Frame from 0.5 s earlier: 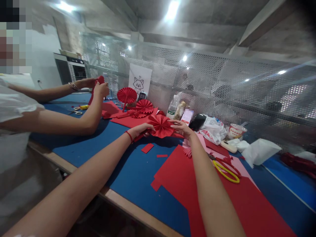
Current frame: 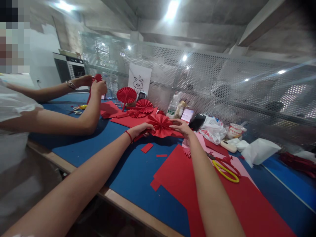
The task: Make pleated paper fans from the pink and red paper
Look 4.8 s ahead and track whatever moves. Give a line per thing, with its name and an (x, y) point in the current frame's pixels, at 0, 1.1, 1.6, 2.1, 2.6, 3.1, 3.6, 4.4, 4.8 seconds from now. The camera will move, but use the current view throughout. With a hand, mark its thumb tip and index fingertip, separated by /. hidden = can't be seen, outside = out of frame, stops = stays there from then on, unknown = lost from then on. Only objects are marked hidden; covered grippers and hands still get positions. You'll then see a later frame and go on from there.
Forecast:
left hand: (155, 129)/(151, 130) (155, 130)/(150, 130) (153, 134)/(147, 132) (152, 129)/(147, 129) (154, 131)/(153, 129) (156, 134)/(156, 115) (154, 132)/(156, 117) (153, 130)/(155, 121) (153, 128)/(155, 121)
right hand: (171, 128)/(170, 121) (169, 127)/(170, 115) (168, 131)/(166, 121) (166, 135)/(163, 123) (168, 127)/(168, 125) (168, 126)/(170, 124) (169, 129)/(169, 119) (164, 129)/(164, 125) (160, 138)/(161, 125)

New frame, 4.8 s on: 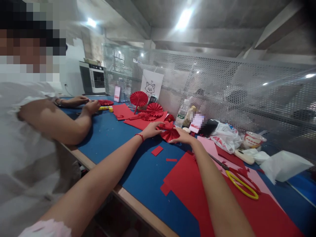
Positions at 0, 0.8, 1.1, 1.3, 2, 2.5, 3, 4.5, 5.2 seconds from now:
red pleated paper fan: (169, 131) (169, 128) (166, 120) (171, 120) (174, 115) (213, 96) (203, 141) stops
pink pleated paper: (198, 156) (198, 156) (198, 156) (198, 156) (198, 156) (198, 156) (198, 156) (192, 166) (193, 170)
left hand: (163, 131)/(165, 124) (163, 126)/(163, 122) (161, 119)/(160, 119) (165, 122)/(165, 120) (169, 125)/(167, 128) (178, 135)/(178, 134) (178, 141)/(178, 139) (207, 164)/(203, 167) (208, 163)/(206, 164)
right hand: (170, 142)/(171, 129) (177, 124)/(178, 120) (183, 117)/(182, 117) (175, 122)/(172, 126) unknown

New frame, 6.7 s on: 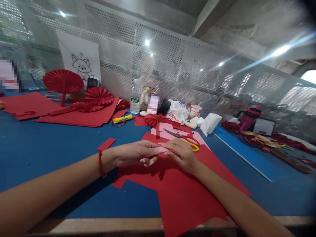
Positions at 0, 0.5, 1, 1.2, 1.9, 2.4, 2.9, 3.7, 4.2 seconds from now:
pink pleated paper: (160, 150) (161, 144) (161, 146) (161, 145) (163, 149) (162, 143) (163, 145) (163, 148) (150, 171)
left hand: (164, 150)/(159, 160) (161, 139)/(162, 144) (157, 149)/(159, 147) (159, 148)/(161, 147) (160, 147)/(162, 150) (158, 143)/(159, 145) (160, 144)/(160, 147) (159, 152)/(160, 156) (171, 168)/(161, 175)
right hand: (166, 152)/(160, 146) (167, 147)/(161, 143) (165, 147)/(164, 142) (165, 146)/(164, 141) (165, 153)/(163, 147) (174, 137)/(170, 142) (167, 140)/(167, 150) (168, 142)/(173, 154) (161, 158)/(169, 170)

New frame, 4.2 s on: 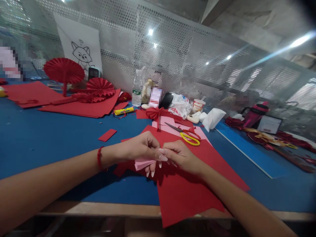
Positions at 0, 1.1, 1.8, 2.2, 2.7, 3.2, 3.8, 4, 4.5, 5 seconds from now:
pink pleated paper: (148, 161) (158, 148) (158, 144) (159, 140) (158, 135) (167, 127) (160, 141) (149, 141) (153, 147) (155, 151)
left hand: (170, 159)/(160, 166) (163, 149)/(155, 159) (160, 149)/(155, 153) (158, 143)/(153, 145) (158, 138)/(154, 139) (158, 131)/(156, 131) (149, 131)/(153, 130) (144, 130)/(149, 130) (151, 143)/(159, 135) (155, 147)/(160, 135)
right hand: (161, 150)/(168, 161) (164, 140)/(174, 152) (162, 143)/(164, 150) (164, 138)/(167, 148) (159, 144)/(164, 139) (171, 132)/(173, 133) (162, 149)/(160, 148) (157, 159)/(151, 150) (159, 157)/(152, 155) (160, 154)/(155, 148)

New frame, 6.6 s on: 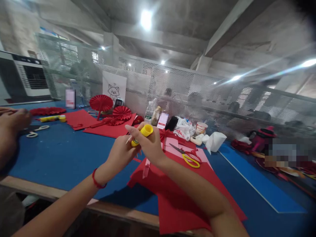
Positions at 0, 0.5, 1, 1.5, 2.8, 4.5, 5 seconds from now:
yellow glue stick: (141, 136) (178, 148) (187, 153) (131, 132) (119, 199) (142, 214) (149, 214)
yellow glue stick cap: hidden hidden hidden hidden (157, 117) (132, 150) (132, 150)
left hand: (139, 145)/(135, 149) (178, 180)/(170, 180) (186, 195)/(173, 202) (136, 137)/(130, 143) (115, 218)/(114, 225) (152, 206)/(158, 216) (143, 198)/(142, 199)
right hand: (125, 127)/(133, 137) (161, 140)/(177, 151) (171, 135)/(180, 149) (135, 134)/(138, 136) (155, 111)/(157, 121) unknown

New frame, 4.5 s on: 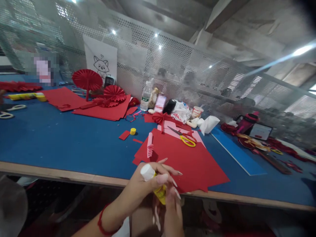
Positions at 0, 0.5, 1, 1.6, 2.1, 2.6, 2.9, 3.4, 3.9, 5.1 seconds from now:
yellow glue stick: (155, 184) (158, 183) (159, 168) (153, 172) (141, 194) (137, 196) (132, 180) (140, 171) (135, 168) (129, 188)
left hand: (169, 178)/(172, 184) (156, 172)/(154, 173) (143, 159)/(144, 170) (152, 169)/(159, 164) (143, 184)/(150, 195) (142, 187)/(148, 190) (132, 164)/(145, 176) (141, 177)/(145, 165) (137, 169)/(141, 165) (138, 183)/(143, 184)

